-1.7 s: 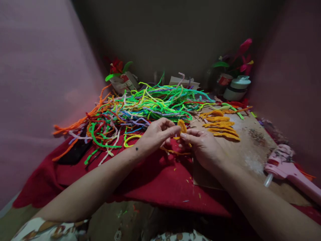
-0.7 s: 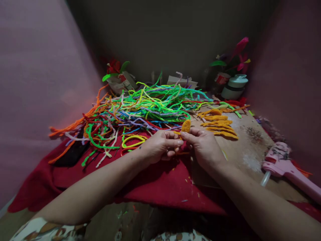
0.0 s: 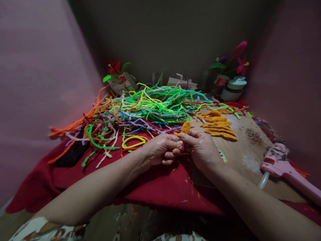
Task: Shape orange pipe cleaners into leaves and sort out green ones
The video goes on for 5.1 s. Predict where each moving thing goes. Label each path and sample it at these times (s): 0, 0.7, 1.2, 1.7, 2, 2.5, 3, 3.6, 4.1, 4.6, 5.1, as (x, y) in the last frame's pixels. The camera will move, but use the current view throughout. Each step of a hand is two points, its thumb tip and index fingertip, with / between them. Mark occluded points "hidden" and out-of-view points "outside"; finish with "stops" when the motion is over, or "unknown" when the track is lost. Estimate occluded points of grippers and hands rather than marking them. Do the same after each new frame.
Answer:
orange pipe cleaner leaf: (186, 129) (189, 126) (181, 128) (179, 127) (178, 129) (177, 130) (176, 132) (174, 130) (176, 135) (175, 133) (177, 148)
left hand: (184, 145)/(179, 148) (180, 144)/(171, 147) (178, 132)/(174, 135) (177, 133)/(174, 137) (176, 135)/(172, 140) (178, 138)/(175, 141) (181, 136)/(176, 141) (180, 131)/(174, 137) (180, 137)/(171, 146) (180, 137)/(177, 137) (180, 136)/(176, 140)
right hand: (179, 134)/(182, 138) (183, 131)/(186, 135) (180, 137)/(179, 135) (178, 135)/(180, 141) (177, 135)/(177, 140) (178, 136)/(179, 143) (180, 141)/(180, 148) (177, 136)/(175, 143) (180, 141)/(178, 146) (176, 143)/(179, 147) (174, 143)/(181, 151)

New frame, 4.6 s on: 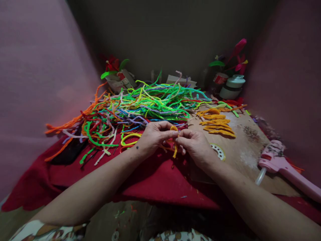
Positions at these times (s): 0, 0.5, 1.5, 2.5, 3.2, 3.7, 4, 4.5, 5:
orange pipe cleaner leaf: (174, 131) (177, 145) (187, 125) (184, 129) (184, 128) (186, 129) (188, 125) (185, 128) (181, 132)
left hand: (179, 134)/(176, 134) (180, 133)/(175, 137) (185, 138)/(178, 141) (179, 132)/(177, 134) (178, 134)/(178, 141) (177, 140)/(174, 143) (173, 128)/(172, 128) (179, 134)/(180, 148) (174, 138)/(172, 145)
right hand: (175, 140)/(178, 144) (173, 140)/(181, 148) (180, 130)/(182, 132) (179, 136)/(179, 138) (179, 133)/(177, 134) (178, 135)/(183, 140) (182, 131)/(193, 134) (179, 133)/(178, 135) (176, 135)/(176, 137)

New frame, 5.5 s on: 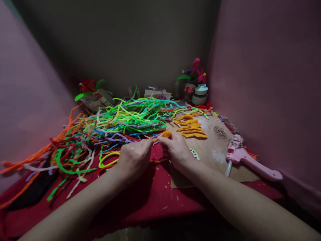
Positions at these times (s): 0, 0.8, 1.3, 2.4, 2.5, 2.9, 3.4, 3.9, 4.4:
orange pipe cleaner leaf: (165, 135) (191, 128) (191, 125) (188, 116) (188, 117) (186, 120) stops
loose orange pipe cleaner: (159, 161) (159, 161) (159, 161) (159, 161) (159, 161) (159, 161) (159, 161) (159, 161) (145, 164)
scissors with red and yellow handles: (109, 162) (109, 162) (109, 162) (109, 162) (109, 162) (109, 162) (126, 161) (125, 166) (124, 172)
left hand: (150, 147)/(153, 146) (187, 137)/(189, 132) (187, 128)/(187, 128) (183, 119)/(182, 117) (183, 120)/(181, 120) (181, 118)/(183, 118) (125, 153)/(128, 151) (112, 170)/(118, 167) (119, 171)/(124, 166)
right hand: (158, 138)/(164, 141) (134, 196)/(143, 194) (134, 201)/(139, 199) (133, 202)/(138, 198) (132, 203)/(138, 199) (134, 201)/(140, 198) (137, 198)/(147, 203) (137, 200)/(150, 205) (137, 202)/(150, 206)

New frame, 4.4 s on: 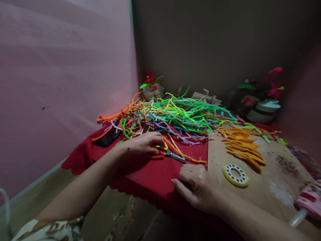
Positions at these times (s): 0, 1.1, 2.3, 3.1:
loose orange pipe cleaner: (183, 155) (128, 93) hidden hidden
scissors with red and yellow handles: (165, 153) (160, 151) (167, 137) (164, 136)
left hand: (161, 150)/(165, 149) (124, 95)/(123, 91) (166, 138)/(165, 137) (203, 150)/(202, 153)
right hand: (176, 181)/(186, 192) (174, 178)/(186, 189) (173, 179)/(183, 188) (170, 178)/(178, 183)

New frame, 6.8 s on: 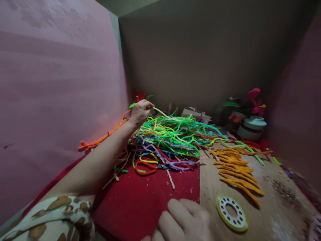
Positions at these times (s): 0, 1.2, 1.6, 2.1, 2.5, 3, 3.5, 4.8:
bunch of yellow pipe cleaners: (162, 118) (157, 131) (156, 130) (158, 124) (158, 121) (160, 117) (165, 119) (155, 118)
left hand: (152, 108)/(154, 108) (157, 148)/(159, 145) (157, 148)/(159, 145) (155, 145)/(161, 138) (155, 144)/(159, 138) (153, 140)/(157, 133) (157, 137)/(159, 134) (157, 139)/(159, 136)
right hand: (156, 219)/outside (169, 132)/(164, 133) (164, 129)/(162, 130) (164, 126)/(164, 127) (165, 120)/(164, 122) (167, 114)/(167, 118) (170, 118)/(170, 119) (164, 112)/(165, 118)

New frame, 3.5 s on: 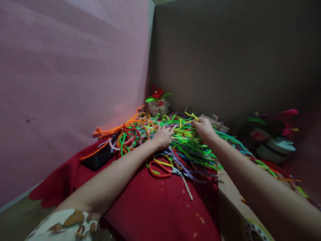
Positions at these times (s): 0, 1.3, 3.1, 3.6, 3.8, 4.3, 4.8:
bunch of yellow pipe cleaners: (190, 121) (181, 119) (267, 107) (249, 109) (238, 122) (240, 143) (241, 134)
green pipe cleaner: hidden hidden (244, 149) (210, 198) (186, 198) (172, 184) (197, 209)
left hand: (173, 138)/(174, 135) (171, 140)/(173, 137) (170, 136)/(173, 133) (204, 132)/(207, 126) (238, 143)/(237, 150) (249, 155)/(243, 151) (205, 139)/(200, 145)
right hand: (191, 121)/(191, 122) (187, 114)/(189, 120) (311, 33)/(264, 69) (259, 74)/(247, 88) (253, 87)/(239, 98) (260, 112)/(253, 116) (285, 135)/(281, 135)

